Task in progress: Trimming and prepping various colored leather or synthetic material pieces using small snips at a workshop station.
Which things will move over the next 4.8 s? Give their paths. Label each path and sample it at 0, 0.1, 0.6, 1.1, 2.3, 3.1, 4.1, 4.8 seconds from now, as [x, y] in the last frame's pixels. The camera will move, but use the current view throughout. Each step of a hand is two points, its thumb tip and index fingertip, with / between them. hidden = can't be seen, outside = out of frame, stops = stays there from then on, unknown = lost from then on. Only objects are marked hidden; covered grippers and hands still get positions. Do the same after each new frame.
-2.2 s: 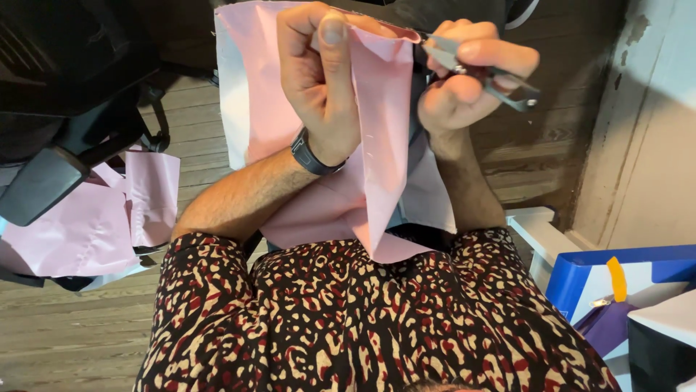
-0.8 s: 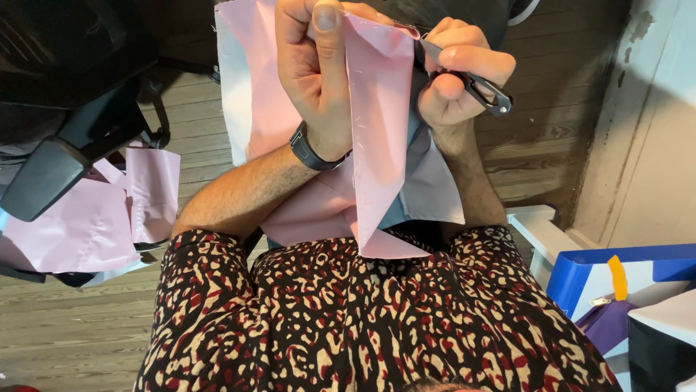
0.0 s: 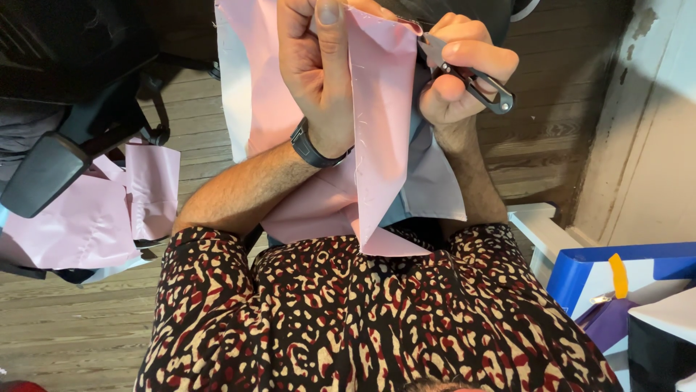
pink, blue, white and black fabric panel: [361, 133] [361, 133] [363, 132] [362, 134] [343, 89] [344, 168] [343, 179] [347, 176]
small black thread snips: [464, 75] [464, 75] [466, 72] [492, 75] hidden outside [469, 94] [466, 85]
left hand: [328, 12]/[344, 20] [328, 10]/[343, 11] stops
right hand: [439, 102]/[459, 51] [442, 100]/[458, 52] [441, 96]/[460, 48] [477, 94]/[479, 49] outside outside [457, 110]/[456, 76] [459, 101]/[454, 73]

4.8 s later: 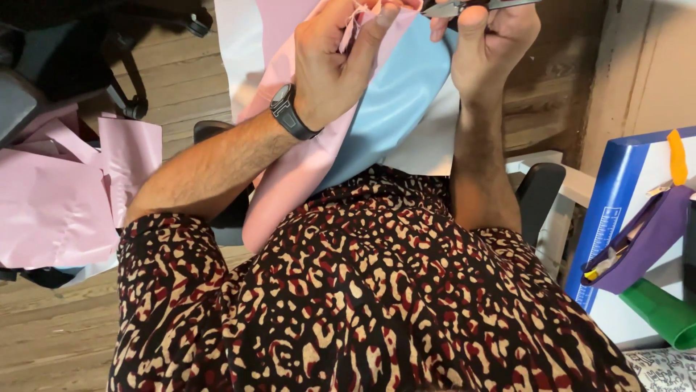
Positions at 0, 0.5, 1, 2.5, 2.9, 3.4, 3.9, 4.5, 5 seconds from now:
pink, blue, white and black fabric panel: [350, 120] [348, 123] [350, 118] [347, 105] [350, 103] [348, 103] [345, 103] [351, 110] [352, 100]
small black thread snips: [476, 4] [434, 21] hidden hidden hidden hidden outside outside outside
left hand: [387, 13]/[399, 2] [382, 15]/[380, 21] [374, 2]/[370, 30] outside/[343, 10] outside outside/[341, 8] outside/[337, 3] [395, 20]/[352, 23] outside/[346, 15]
right hand: [471, 20]/outside [460, 10]/[441, 20] unknown

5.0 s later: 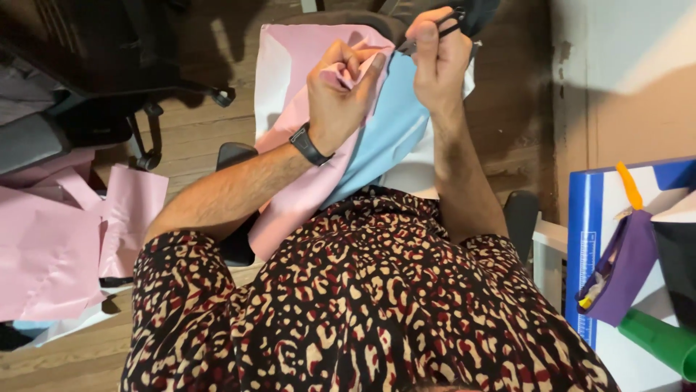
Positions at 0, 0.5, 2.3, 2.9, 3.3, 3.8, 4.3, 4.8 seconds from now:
pink, blue, white and black fabric panel: [359, 142] [362, 138] [342, 133] [355, 136] [352, 126] stops
small black thread snips: [433, 30] [431, 32] [420, 20] [460, 30] [429, 39] [451, 39] [446, 44] [444, 31]
left hand: [381, 58]/[358, 75] [380, 56]/[354, 75] [371, 57]/[365, 22] [418, 68]/[411, 53] [398, 55]/[408, 37] [397, 41]/[399, 39] [393, 35]/[399, 40] [383, 26]/[389, 33]
right hand: [433, 21]/[420, 31] [423, 26]/[412, 34] [429, 7]/[415, 18] [489, 14]/[472, 30] [450, 22]/[445, 46] [448, 27]/[432, 39] [444, 29]/[430, 37] [444, 23]/[425, 36]

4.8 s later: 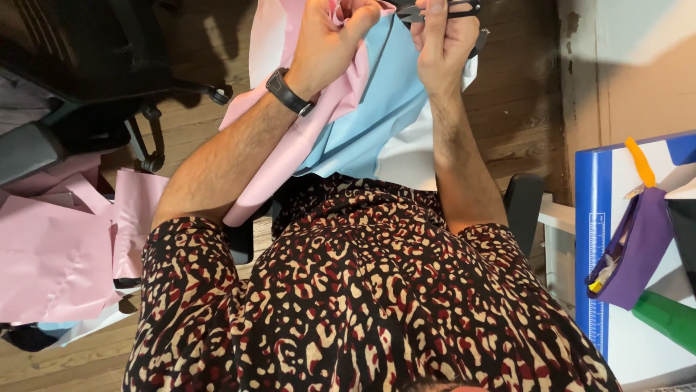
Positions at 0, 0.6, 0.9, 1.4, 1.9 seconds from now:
small black thread snips: [439, 10] [444, 15] [433, 12] [408, 13] hidden
left hand: [374, 9]/[380, 15] [371, 29]/[367, 3] [369, 38]/[379, 22] [365, 31]/[375, 15] [360, 20]/[350, 14]
right hand: [438, 1]/[420, 17] [425, 4]/[415, 25] outside/[426, 19] outside/[415, 18] outside/[408, 22]

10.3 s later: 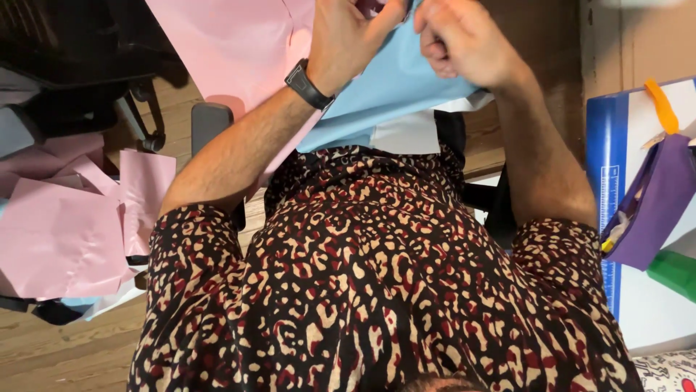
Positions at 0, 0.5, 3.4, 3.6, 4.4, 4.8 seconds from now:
small black thread snips: [441, 11] [433, 27] hidden hidden hidden hidden
left hand: outside/[396, 4] outside/[395, 1] outside outside outside/[390, 4] outside/[394, 3]

